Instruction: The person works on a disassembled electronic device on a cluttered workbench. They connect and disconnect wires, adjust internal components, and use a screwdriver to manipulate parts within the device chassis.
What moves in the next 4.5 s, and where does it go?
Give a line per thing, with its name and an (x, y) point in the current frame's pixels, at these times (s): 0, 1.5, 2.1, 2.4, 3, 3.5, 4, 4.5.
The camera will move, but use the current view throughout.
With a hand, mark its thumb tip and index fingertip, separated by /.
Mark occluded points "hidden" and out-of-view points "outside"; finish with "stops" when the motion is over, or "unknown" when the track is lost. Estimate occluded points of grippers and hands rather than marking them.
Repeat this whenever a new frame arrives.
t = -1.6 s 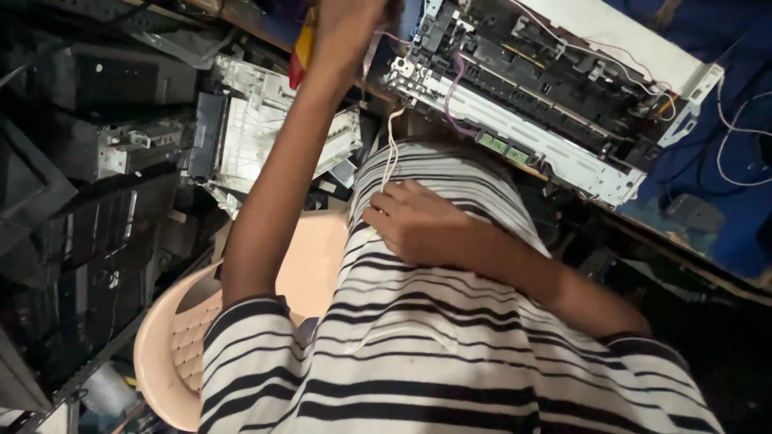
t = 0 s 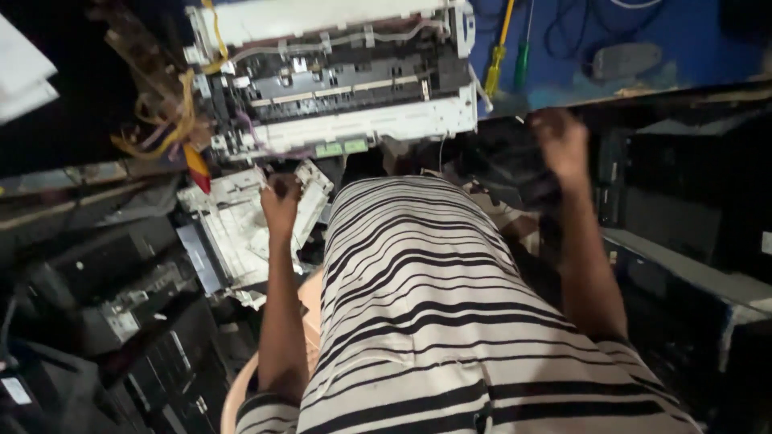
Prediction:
white wire pair with connector: (264, 177) hidden hidden hidden (290, 211) (285, 219) hidden hidden
left hand: (299, 167)/(297, 167) (310, 208)/(319, 217) (313, 206)/(315, 212) (312, 201)/(314, 203) (309, 185)/(316, 192) (301, 191)/(304, 188) (311, 200)/(316, 205) (307, 191)/(306, 192)

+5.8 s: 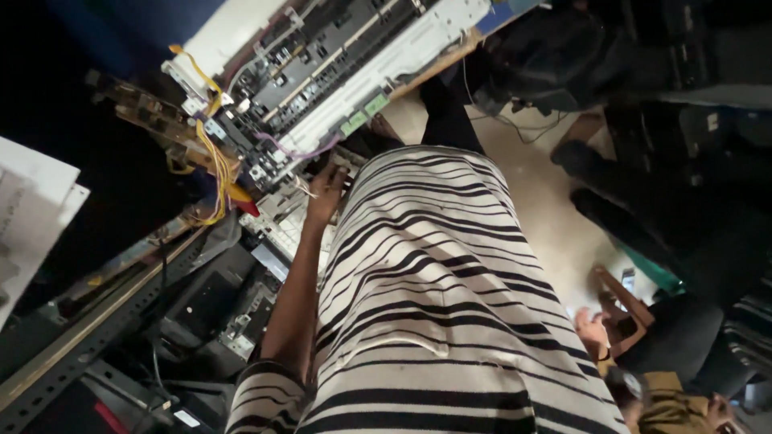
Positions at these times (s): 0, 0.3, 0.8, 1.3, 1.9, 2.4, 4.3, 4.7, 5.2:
white wire pair with connector: (304, 188) (302, 184) (298, 181) (311, 181) (320, 184) (323, 172) (307, 201) stops
purple wire bundle: (296, 153) (296, 153) (296, 153) (296, 153) (296, 153) (296, 153) hidden (351, 169) (350, 171)
left hand: (345, 167)/(350, 167) (343, 171)/(348, 172) (339, 176)/(340, 180) (338, 188)/(339, 189) (326, 194)/(327, 184) (317, 167)/(322, 169) (307, 192)/(289, 188) (352, 155)/(364, 163) (353, 146)/(364, 152)
right hand: (602, 290)/(602, 285) (609, 317)/(612, 312) (614, 321)/(617, 318) (511, 157)/(514, 149) (500, 11)/(501, 6) (499, 6)/(506, 7) unknown

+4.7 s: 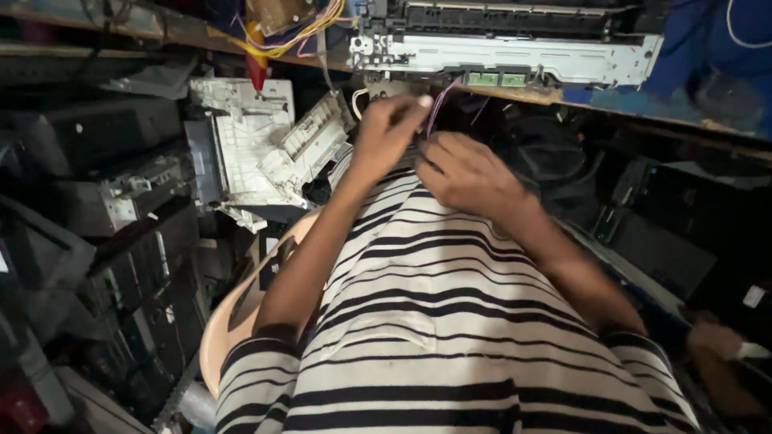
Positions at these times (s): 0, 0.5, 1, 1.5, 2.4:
left hand: (422, 100)/(421, 116) (438, 94)/(437, 106) (442, 105)/(432, 113) (424, 98)/(423, 111) (420, 109)/(420, 122)
right hand: (428, 169)/(426, 163) (457, 168)/(463, 148) (546, 100)/(554, 94) (547, 85)/(557, 80) (592, 106)/(594, 99)

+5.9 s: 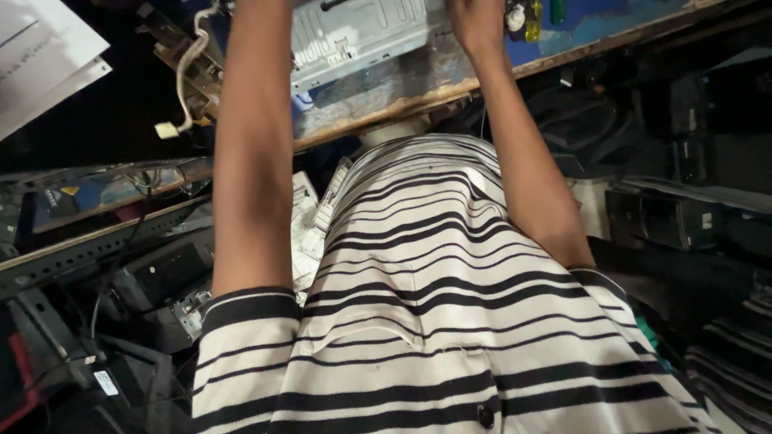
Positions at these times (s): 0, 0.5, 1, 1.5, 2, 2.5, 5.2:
disassembled printer chassis: hidden (369, 42) (346, 61) (325, 71) (318, 74) (325, 74) (411, 28)
white wire pair with connector: (183, 75) (183, 75) (183, 75) (183, 75) (183, 75) (183, 75) outside

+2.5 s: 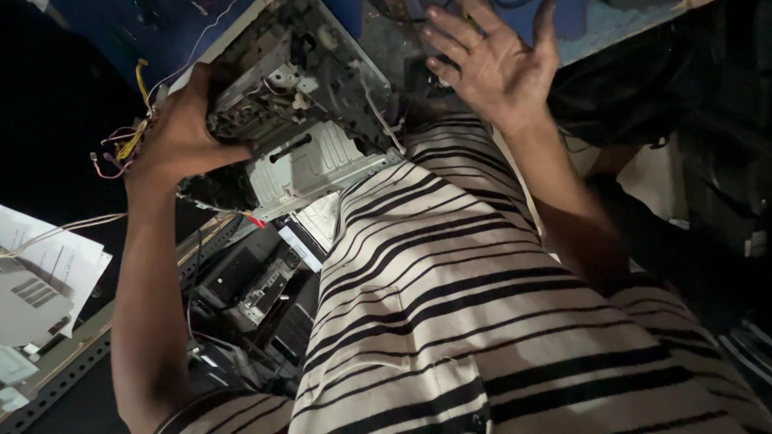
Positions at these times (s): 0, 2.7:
disassembled printer chassis: (283, 115) (326, 74)
white wire pair with connector: (66, 228) (180, 144)
left hand: (246, 153)/(222, 73) (241, 102)/(235, 101)
right hand: (554, 2)/(462, 6) (379, 13)/outside

